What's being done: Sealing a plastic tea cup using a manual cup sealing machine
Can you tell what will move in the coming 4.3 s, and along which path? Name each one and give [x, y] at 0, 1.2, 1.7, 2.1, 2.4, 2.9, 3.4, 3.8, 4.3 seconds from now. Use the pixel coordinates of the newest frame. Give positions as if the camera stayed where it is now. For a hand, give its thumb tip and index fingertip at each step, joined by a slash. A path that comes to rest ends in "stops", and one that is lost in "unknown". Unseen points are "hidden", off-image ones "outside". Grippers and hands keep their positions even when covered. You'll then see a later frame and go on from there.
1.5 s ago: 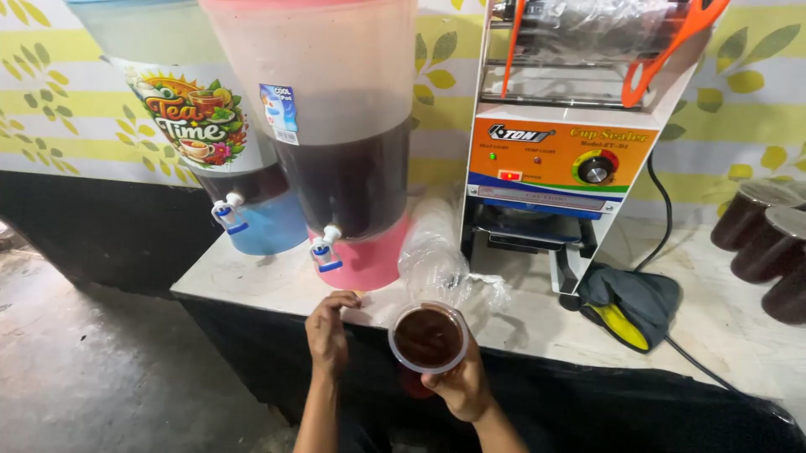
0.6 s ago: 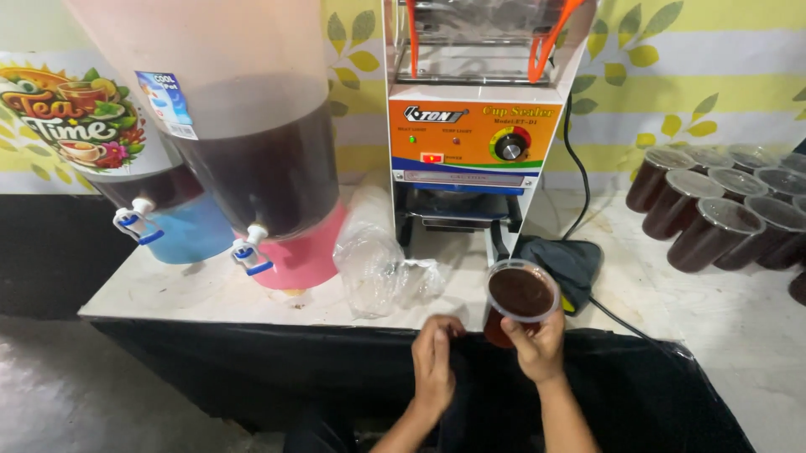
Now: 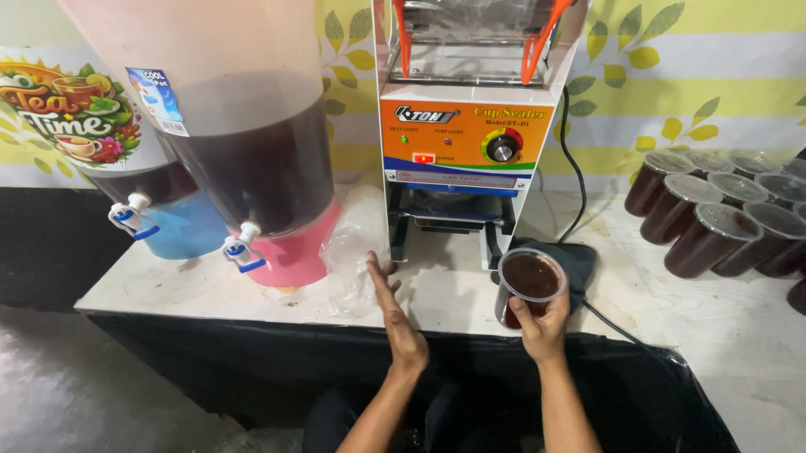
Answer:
metal sliding tray of the cup sealer: [451, 210] [451, 210] [451, 210] [451, 210] [451, 210] [452, 205] [454, 216] [453, 226] [452, 240]
left hand: [390, 316]/[367, 263] [403, 334]/[422, 299] [421, 288]/[442, 262] [426, 252]/[436, 239] [426, 238]/[439, 233] [433, 229]/[437, 225] [435, 241]/[441, 241] [432, 261]/[442, 266] [426, 291]/[433, 311]
right hand: [513, 296]/[540, 259] [524, 286]/[549, 252] [510, 291]/[564, 251] [547, 328]/[608, 306] [468, 282]/[468, 261] [481, 236]/[471, 228] [482, 243]/[472, 247] [486, 263]/[472, 257] [485, 294]/[467, 292]

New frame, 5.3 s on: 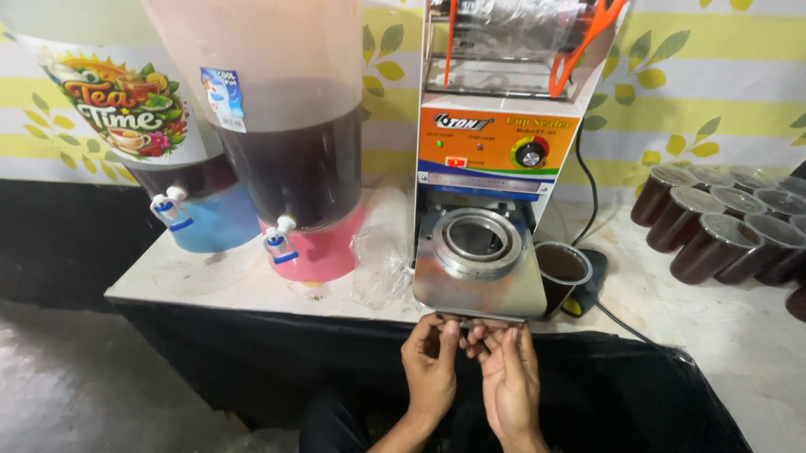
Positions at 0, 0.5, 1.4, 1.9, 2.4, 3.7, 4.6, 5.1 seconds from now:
clear plastic cup of tea: [559, 273] [559, 273] [561, 273] [562, 271] [600, 245] [505, 195] [486, 207] [487, 211]
left hand: [454, 322]/[459, 333] [446, 321]/[443, 323] [450, 324]/[448, 324] [455, 316]/[459, 318] [449, 318]/[446, 331] [387, 308]/[401, 340] [456, 214]/[448, 162] [466, 215]/[441, 167]
right hand: [513, 330]/[490, 324] [580, 332]/[566, 324] [540, 281]/[573, 256] [545, 283]/[574, 253] [590, 250]/[625, 213] [490, 195]/[507, 156] [459, 215]/[490, 170] [461, 225]/[489, 184]

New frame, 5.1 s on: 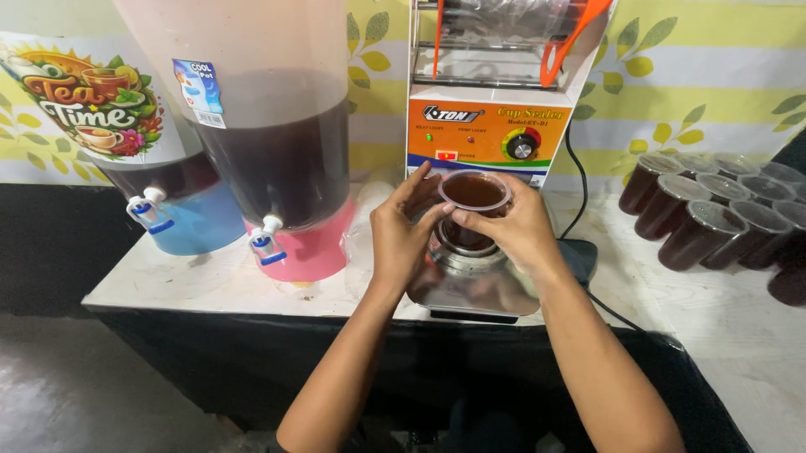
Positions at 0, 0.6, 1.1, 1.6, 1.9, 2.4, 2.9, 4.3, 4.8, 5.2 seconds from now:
clear plastic cup of tea: [474, 205] [473, 217] [472, 222] stops
left hand: [453, 209]/[426, 159] [460, 226]/[436, 185] [457, 238]/[438, 201] [456, 239]/[439, 206] [456, 240]/[439, 207] [457, 236]/[439, 203] [454, 232]/[434, 205] [453, 321]/[406, 232] [452, 315]/[403, 253] [454, 316]/[402, 264]
right hand: [448, 218]/[475, 176] [450, 241]/[478, 195] [454, 254]/[482, 207] [455, 257]/[483, 212] [459, 254]/[489, 201] [465, 247]/[483, 189] [463, 248]/[482, 190] [476, 317]/[519, 223] [484, 318]/[526, 260] [488, 316]/[536, 262]

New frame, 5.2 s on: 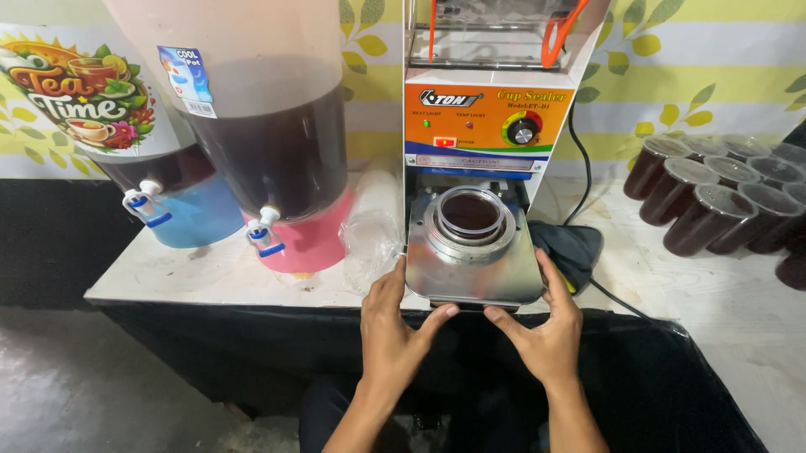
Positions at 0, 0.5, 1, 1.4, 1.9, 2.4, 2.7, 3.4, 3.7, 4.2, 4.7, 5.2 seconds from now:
clear plastic cup of tea: [470, 214] [470, 213] [469, 211] [469, 207] [467, 198] [466, 187] [466, 182] hidden hidden hidden hidden hidden
metal sliding tray of the cup sealer: [472, 252] [473, 251] [471, 244] [470, 238] [468, 225] [467, 212] [467, 205] [465, 194] [464, 192] [461, 191] [461, 191] [470, 194]
left hand: [455, 308]/[402, 256] [457, 305]/[407, 255] [457, 296]/[408, 247] [458, 293]/[405, 245] [455, 276]/[406, 233] [455, 253]/[371, 190] [456, 241]/[377, 172] [452, 219]/[406, 184] [447, 212]/[406, 189] [445, 210]/[404, 190] [446, 216]/[403, 185] [453, 220]/[403, 180]
right hand: [490, 307]/[539, 252] [490, 307]/[538, 249] [489, 301]/[537, 242] [483, 296]/[534, 237] [481, 276]/[529, 225] [477, 254]/[564, 199] [477, 241]/[554, 190] [473, 213]/[533, 183] [474, 206]/[533, 182] [472, 204]/[529, 181] [473, 202]/[533, 179] [474, 206]/[538, 183]

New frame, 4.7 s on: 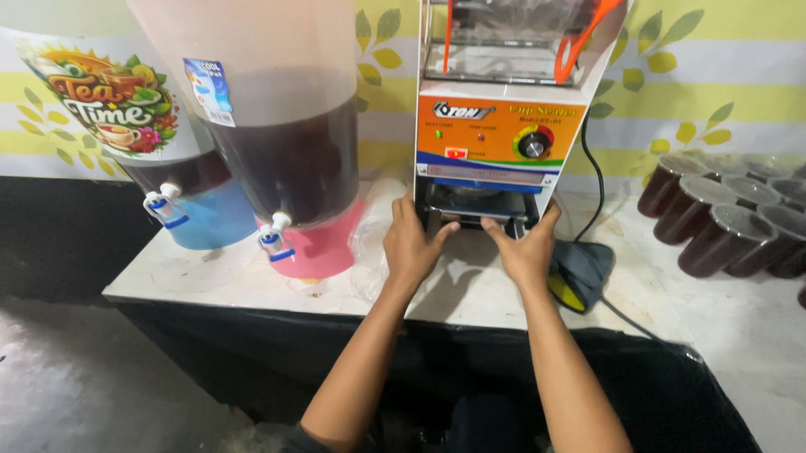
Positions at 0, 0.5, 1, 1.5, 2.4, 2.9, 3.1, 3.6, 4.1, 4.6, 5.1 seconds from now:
left hand: [460, 228]/[418, 195] [467, 232]/[418, 190] [477, 235]/[423, 192] [479, 239]/[421, 192] [469, 239]/[418, 196] [492, 213]/[439, 166] [493, 210]/[450, 165] [477, 193]/[441, 138] [492, 169]/[461, 107] [512, 105]/[467, 15] outside
right hand: [487, 215]/[549, 193] [488, 218]/[554, 197] [493, 223]/[558, 202] [496, 222]/[559, 203] [497, 222]/[556, 202] [508, 225]/[565, 174] [504, 217]/[564, 160] [528, 193]/[579, 143] [536, 167]/[588, 117] [564, 101]/[641, 24] outside

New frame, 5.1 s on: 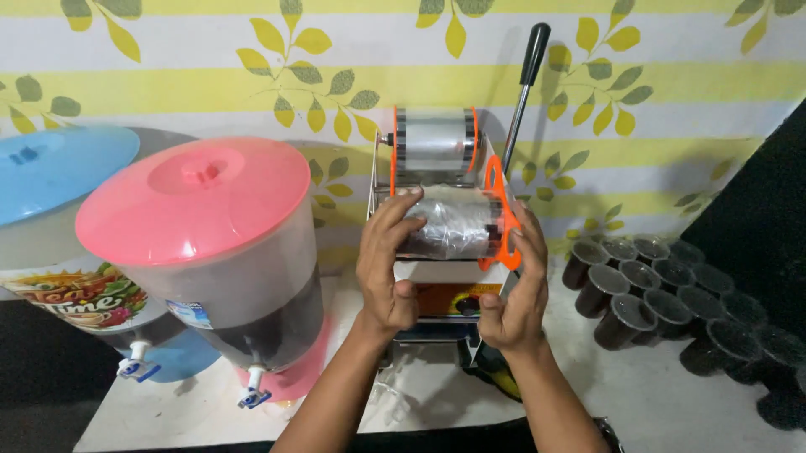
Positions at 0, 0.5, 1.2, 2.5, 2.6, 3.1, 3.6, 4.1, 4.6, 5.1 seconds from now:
left hand: [404, 297]/[426, 221] [466, 176]/[456, 174] [461, 189]/[453, 151] [488, 134]/[474, 102] [485, 130]/[478, 92] [479, 120]/[467, 91] [480, 121]/[468, 93] [474, 130]/[470, 110] [462, 141]/[467, 124] [437, 172]/[433, 139]
right hand: [486, 300]/[512, 229] [483, 208]/[479, 189] [503, 154]/[493, 129] [537, 20]/[528, 29] [539, 20]/[533, 27] [539, 24]/[531, 26] [533, 21]/[526, 32] [543, 16]/[530, 34] [532, 19]/[522, 39] [528, 30]/[520, 41]

